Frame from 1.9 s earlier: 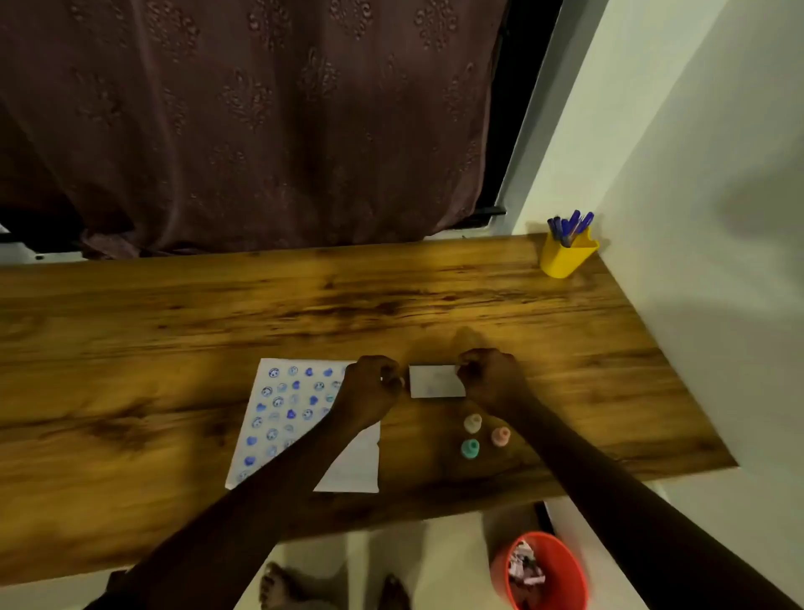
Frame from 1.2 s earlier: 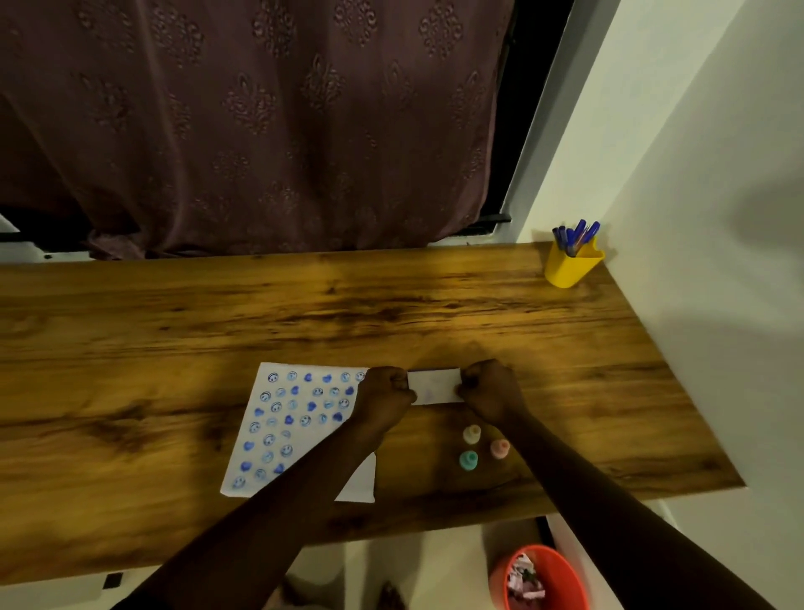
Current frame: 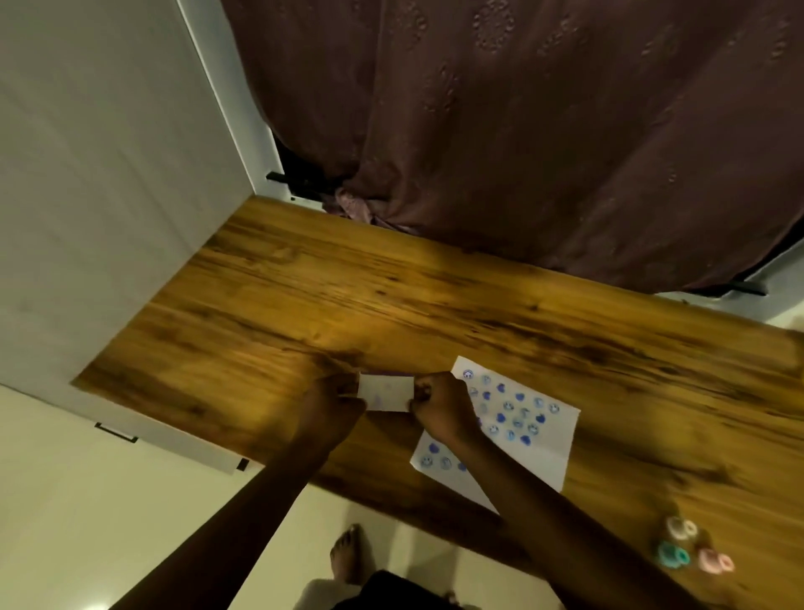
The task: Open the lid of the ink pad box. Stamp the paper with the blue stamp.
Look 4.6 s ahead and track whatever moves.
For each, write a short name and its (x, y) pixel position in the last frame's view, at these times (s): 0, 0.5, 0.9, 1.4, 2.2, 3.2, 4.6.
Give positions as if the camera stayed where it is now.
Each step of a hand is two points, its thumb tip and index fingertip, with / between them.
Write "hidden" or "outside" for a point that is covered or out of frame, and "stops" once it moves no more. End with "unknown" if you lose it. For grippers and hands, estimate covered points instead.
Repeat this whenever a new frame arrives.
ink pad box with white lid: (386, 392) (387, 395) (395, 395) (394, 395) (388, 381) stops
small blue stamp: (673, 555) (673, 555) (673, 555) (673, 555) (673, 555) (673, 555) (579, 451)
left hand: (359, 407)/(354, 385) (371, 407)/(372, 377) (375, 407)/(383, 386) (375, 393)/(385, 377) (377, 345)/(384, 340) (499, 403)/(506, 393) (570, 456)/(583, 433)
right hand: (411, 401)/(411, 390) (411, 402)/(409, 388) (411, 419)/(410, 393) (414, 401)/(413, 398) (417, 403)/(417, 397) (507, 423)/(511, 406) (592, 451)/(592, 441)

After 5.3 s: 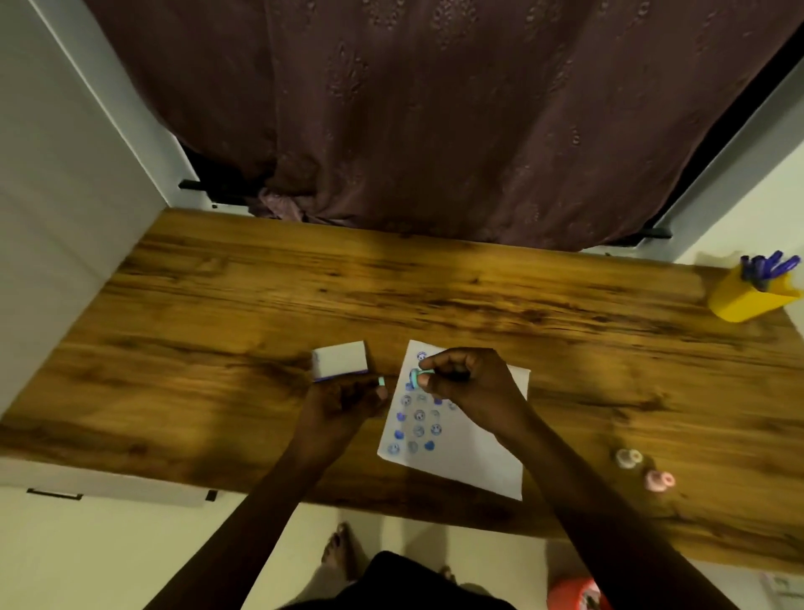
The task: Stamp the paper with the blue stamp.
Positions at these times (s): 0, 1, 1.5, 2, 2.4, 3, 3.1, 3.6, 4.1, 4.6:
small blue stamp: (418, 377) (343, 390) (350, 377) (467, 397) (459, 414) (455, 417) (456, 417) (466, 393) (454, 402) (456, 402)
blue stamp cap: (382, 381) (299, 388) (320, 375) (378, 379) (388, 379) (393, 379) (394, 379) (424, 393) (444, 401) (448, 401)
left hand: (382, 395)/(381, 373) (302, 398)/(301, 387) (323, 385)/(320, 375) (381, 390)/(375, 371) (391, 392)/(389, 367) (396, 391)/(396, 375) (399, 389)/(399, 372) (423, 407)/(428, 391) (438, 405)/(446, 390) (442, 402)/(449, 382)
right hand: (421, 379)/(421, 367) (346, 393)/(338, 375) (356, 378)/(348, 358) (464, 403)/(467, 390) (455, 418)/(456, 406) (450, 418)/(454, 404) (448, 418)/(454, 405) (467, 398)/(475, 384) (455, 409)/(459, 392) (460, 410)/(460, 393)

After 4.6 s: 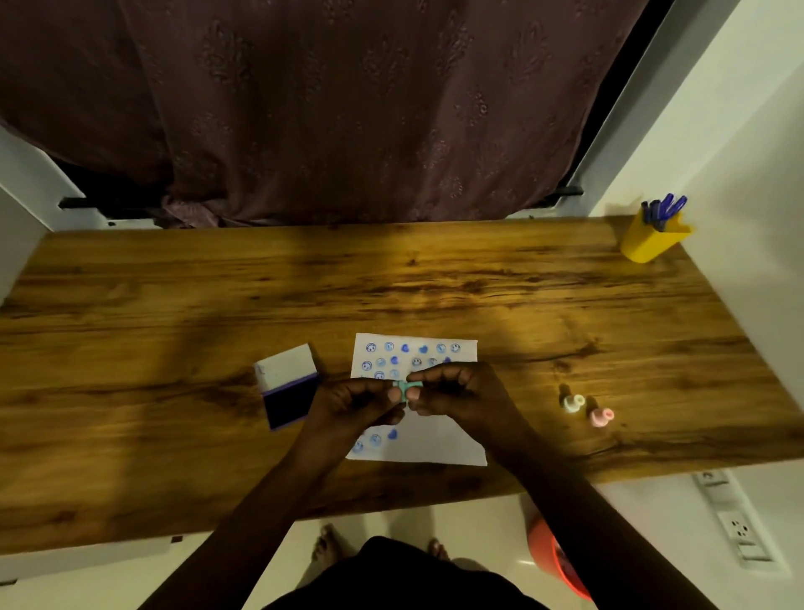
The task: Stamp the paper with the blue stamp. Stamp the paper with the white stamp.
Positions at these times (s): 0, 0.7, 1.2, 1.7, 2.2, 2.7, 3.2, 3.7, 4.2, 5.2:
small blue stamp: (408, 387) (523, 339) (539, 340) stops
small white stamp: (573, 404) (573, 404) (573, 404) (557, 393) (540, 382) (435, 384) (395, 388) (342, 382) (299, 393) (302, 397)
white stamp cap: hidden hidden hidden hidden hidden (427, 385) (383, 391) (281, 389) (243, 399) (257, 390)
left hand: (393, 391)/(398, 370) (442, 390)/(447, 384) (442, 402)/(441, 394) (453, 405)/(453, 399) (460, 406)/(463, 391) (424, 403)/(421, 376) (382, 406)/(381, 390) (286, 403)/(280, 385) (245, 409)/(247, 402) (259, 399)/(261, 391)
right hand: (413, 395)/(411, 378) (523, 347)/(530, 334) (543, 347)/(538, 333) (570, 403)/(574, 377) (540, 386)/(546, 377) (445, 385)/(440, 374) (400, 395)/(391, 376) (340, 386)/(335, 366) (300, 393)/(291, 385) (305, 396)/(295, 381)

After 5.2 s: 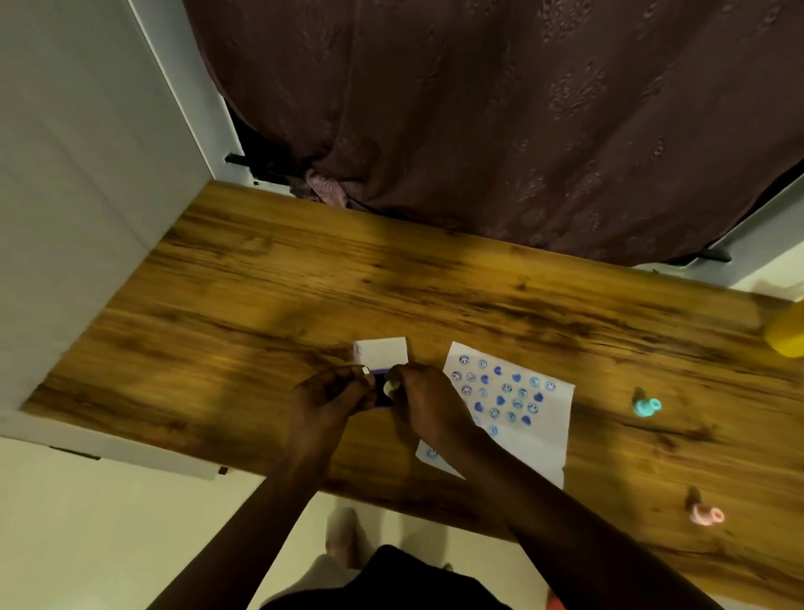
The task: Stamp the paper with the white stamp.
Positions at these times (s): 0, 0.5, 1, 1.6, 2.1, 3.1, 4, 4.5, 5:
small white stamp: (392, 387) (497, 378) (519, 433) (513, 428) (536, 413) (566, 438) (687, 426) (671, 421) (669, 421)
white stamp cap: (366, 370) (408, 380) (447, 387) (451, 390) (471, 389) (559, 435) hidden hidden hidden
left hand: (366, 379)/(368, 372) (411, 391)/(405, 371) (447, 395)/(451, 388) (452, 400)/(454, 392) (472, 400)/(471, 393) (561, 446)/(568, 427) (566, 452)/(563, 434) (558, 455)/(559, 438) (563, 460)/(561, 444)
right hand: (397, 388)/(390, 370) (495, 383)/(500, 367) (517, 436)/(522, 427) (511, 435)/(512, 418) (536, 418)/(541, 408) (573, 449)/(572, 423) (687, 429)/(692, 426) (676, 425)/(672, 416) (694, 480)/(708, 464)

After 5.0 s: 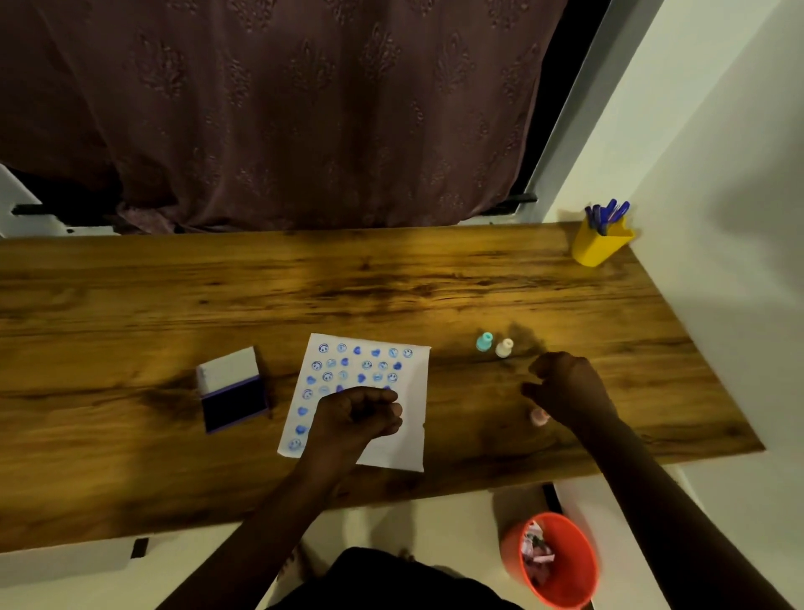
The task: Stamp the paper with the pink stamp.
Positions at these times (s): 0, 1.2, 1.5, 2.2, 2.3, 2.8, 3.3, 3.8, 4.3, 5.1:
small pink stamp: (539, 416) (358, 372) (314, 375) (232, 389) (239, 388) (237, 395) (238, 394) (312, 364) (479, 359) (391, 398)
pink stamp cap: hidden (343, 373) (294, 377) (180, 411) (156, 417) (126, 434) (133, 431) (230, 396) (326, 380) (308, 390)
left hand: (393, 411)/(391, 397) (349, 389)/(349, 366) (293, 384)/(300, 366) (175, 417)/(193, 401) (151, 421)/(173, 408) (120, 440)/(139, 427) (128, 435)/(149, 425) (227, 404)/(234, 379) (330, 389)/(332, 376) (310, 393)/(314, 387)
right hand: (524, 389)/(533, 373) (353, 378)/(350, 364) (306, 379)/(301, 365) (209, 394)/(215, 381) (220, 393)/(222, 379) (218, 393)/(218, 389) (224, 390)/(224, 390) (301, 366)/(301, 353) (473, 362)/(477, 350) (384, 398)/(382, 387)

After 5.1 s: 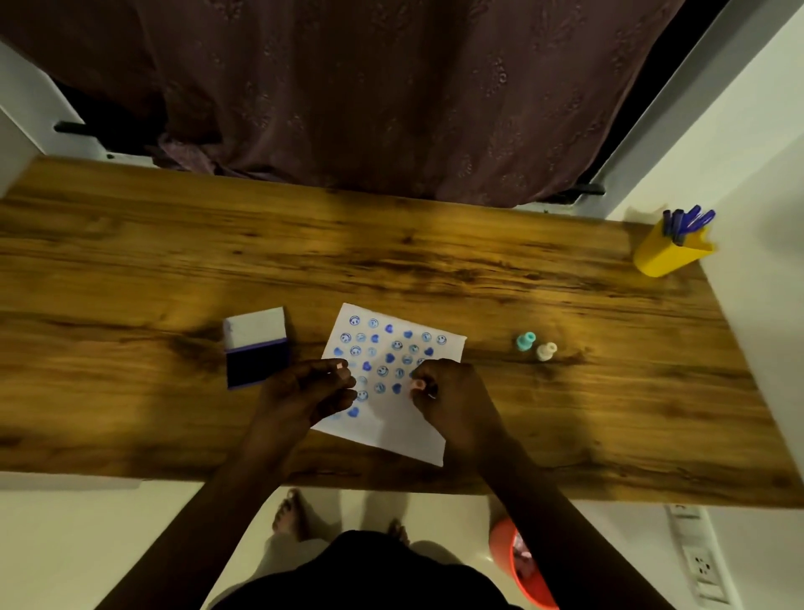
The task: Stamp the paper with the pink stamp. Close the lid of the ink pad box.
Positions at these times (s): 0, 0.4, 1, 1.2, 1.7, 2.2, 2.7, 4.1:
small pink stamp: (418, 385) (414, 386) (432, 368) (441, 373) (498, 387) (569, 378) (564, 374) (533, 375)
pink stamp cap: (340, 367) (342, 373) (395, 368) (425, 371) (481, 384) hidden hidden hidden
left hand: (344, 373)/(345, 364) (347, 382)/(347, 370) (400, 378)/(400, 364) (423, 374)/(423, 363) (482, 386)/(485, 376) (503, 393)/(512, 385) (430, 372)/(431, 363) (207, 352)/(219, 338)
right hand: (414, 385)/(412, 373) (410, 387)/(408, 370) (431, 370)/(432, 352) (441, 378)/(440, 358) (497, 394)/(491, 373) (558, 373)/(563, 373) (549, 370)/(554, 353) (287, 329)/(281, 323)

